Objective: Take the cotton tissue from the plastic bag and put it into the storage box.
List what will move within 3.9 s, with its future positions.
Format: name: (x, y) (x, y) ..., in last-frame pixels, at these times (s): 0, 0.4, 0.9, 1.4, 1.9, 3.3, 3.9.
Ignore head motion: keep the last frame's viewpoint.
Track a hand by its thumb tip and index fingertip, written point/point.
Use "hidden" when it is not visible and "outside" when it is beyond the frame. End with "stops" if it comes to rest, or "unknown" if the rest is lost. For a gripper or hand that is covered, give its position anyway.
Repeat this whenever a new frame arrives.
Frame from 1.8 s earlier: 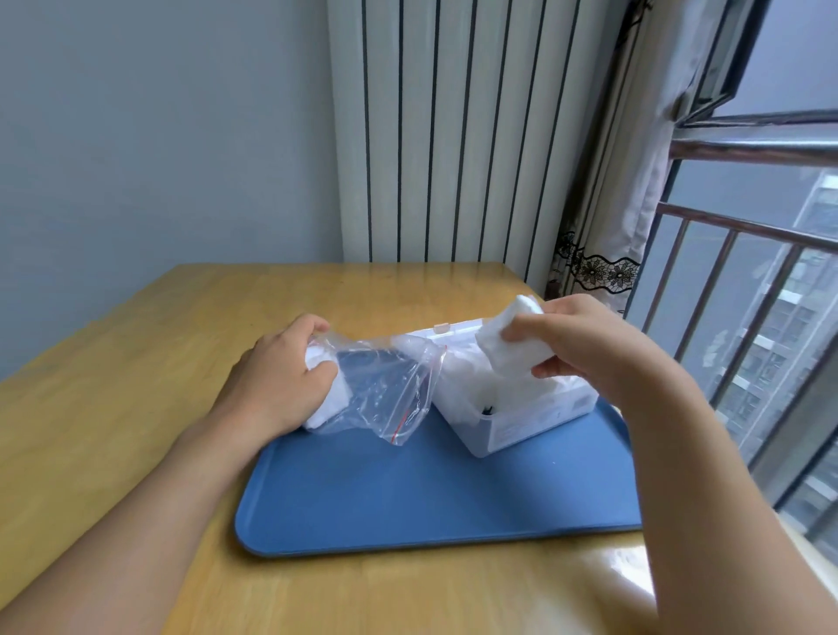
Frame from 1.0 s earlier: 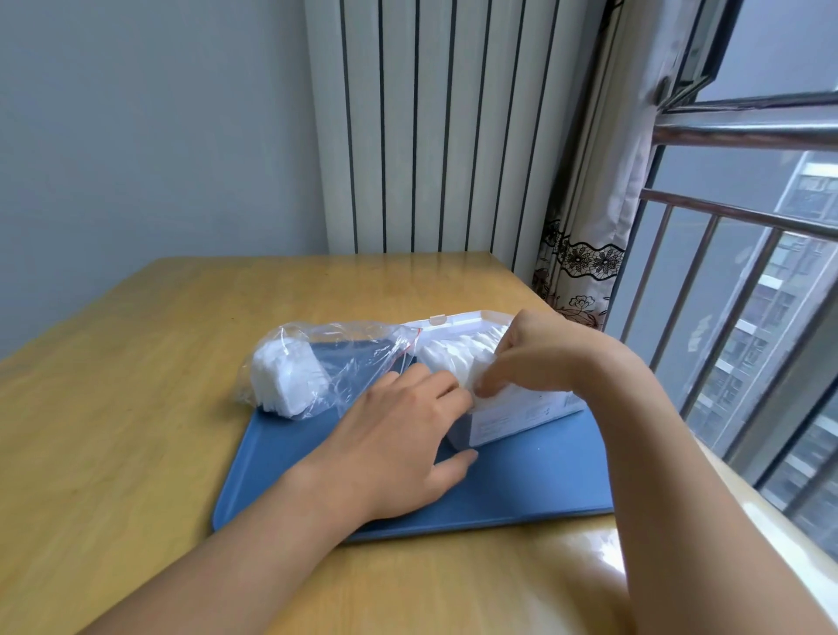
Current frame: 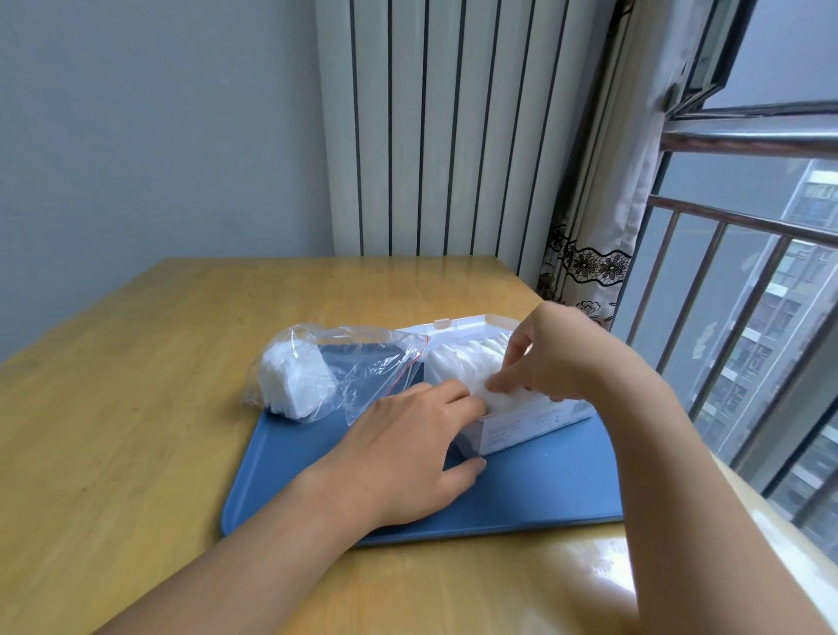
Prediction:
clear plastic zip bag: (335, 372) (335, 372) (389, 362) (354, 380) (374, 375) (372, 336) (347, 354)
stack of white cotton tissues: hidden hidden hidden hidden (344, 384) (445, 320) (465, 373)
stack of white cotton tissues: (291, 378) (291, 378) (291, 378) (319, 392) (322, 387) (328, 359) (307, 375)
left hand: (493, 451)/(494, 404) (480, 425)/(481, 406) (378, 321)/(389, 320) (327, 335)/(317, 371) (324, 316)/(294, 360) (323, 351)/(331, 327) (309, 351)/(308, 339)
right hand: (488, 379)/(511, 380) (425, 355)/(476, 430) (450, 345)/(434, 363) (394, 382)/(382, 399) (343, 397)/(332, 348) (458, 317)/(445, 307) (469, 385)/(467, 341)

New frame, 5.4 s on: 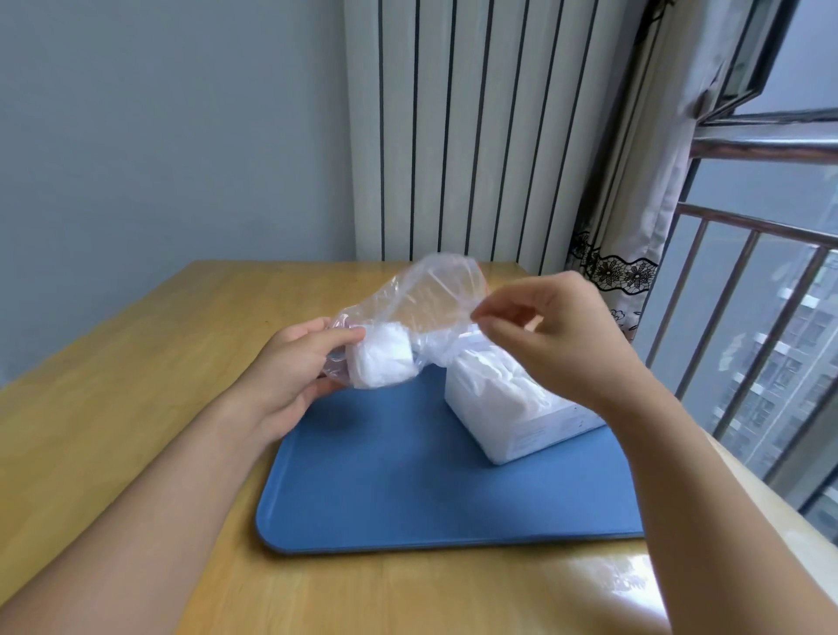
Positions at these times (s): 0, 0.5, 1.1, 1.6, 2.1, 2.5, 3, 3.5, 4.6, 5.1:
clear plastic zip bag: (410, 318) (441, 348) (458, 349) (368, 386) (343, 376) stops
white plastic storage box with hinged lid: (517, 406) (517, 406) (517, 406) (517, 406) (517, 406) (517, 406) (517, 406) (517, 406) (559, 407) (564, 409)
stack of white cotton tissues: (382, 355) (413, 370) (426, 365) (506, 314) (473, 341) (494, 341) (485, 346) (488, 359) (483, 359) (473, 359)
left hand: (362, 334)/(370, 328) (392, 347)/(393, 336) (388, 327)/(403, 325) (286, 360)/(320, 354) (460, 390)/(462, 373) (498, 421)/(489, 381) (489, 411)/(490, 387) (491, 407)/(489, 389) (472, 403)/(483, 400) (463, 399)/(469, 406)
right hand: (486, 324)/(474, 330) (449, 362)/(427, 336) (421, 377)/(440, 346) (501, 302)/(493, 310) (472, 327)/(482, 350) (498, 328)/(505, 337) (483, 333)/(483, 352) (485, 381)/(506, 370) (468, 384)/(484, 381) (459, 369)/(478, 371)

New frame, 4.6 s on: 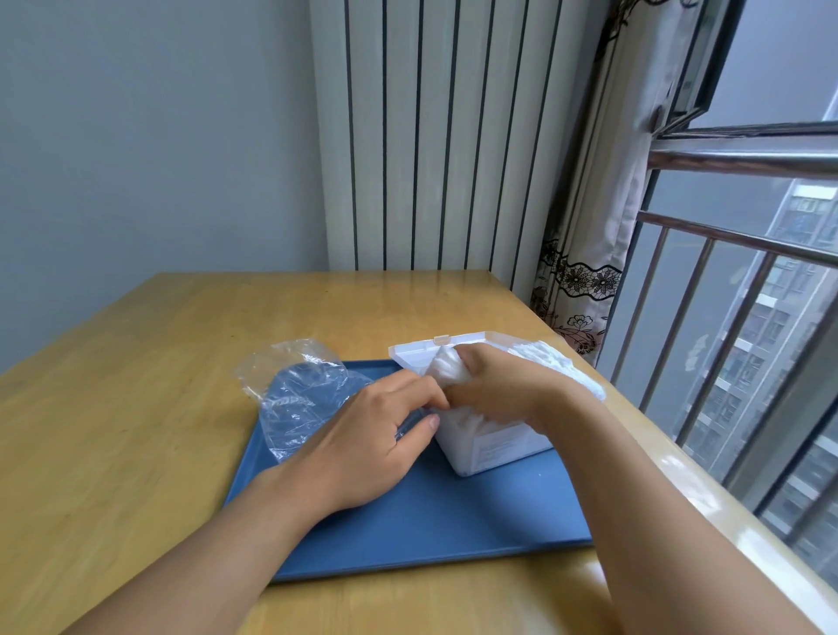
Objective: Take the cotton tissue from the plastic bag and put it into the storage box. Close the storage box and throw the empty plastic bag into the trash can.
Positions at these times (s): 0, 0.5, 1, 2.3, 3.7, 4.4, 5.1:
clear plastic zip bag: (296, 393) (296, 393) (296, 393) (296, 393) (296, 393) (296, 393) (293, 424)
white plastic storage box with hinged lid: (504, 426) (508, 427) (507, 430) (498, 431) (486, 409) (492, 418) (479, 397)
stack of white cotton tissues: (449, 371) (440, 370) (454, 397) (445, 407) (435, 397) hidden hidden
left hand: (436, 416)/(447, 413) (428, 413)/(433, 420) (432, 424)/(444, 415) (412, 415)/(425, 422) (446, 363)/(414, 322) (461, 386)/(464, 356) (291, 378)/(262, 377)
right hand: (433, 396)/(450, 393) (425, 382)/(444, 383) (438, 363)/(461, 384) (425, 384)/(460, 413) (527, 343)/(522, 357) (465, 354)/(471, 357) (355, 391)/(361, 365)

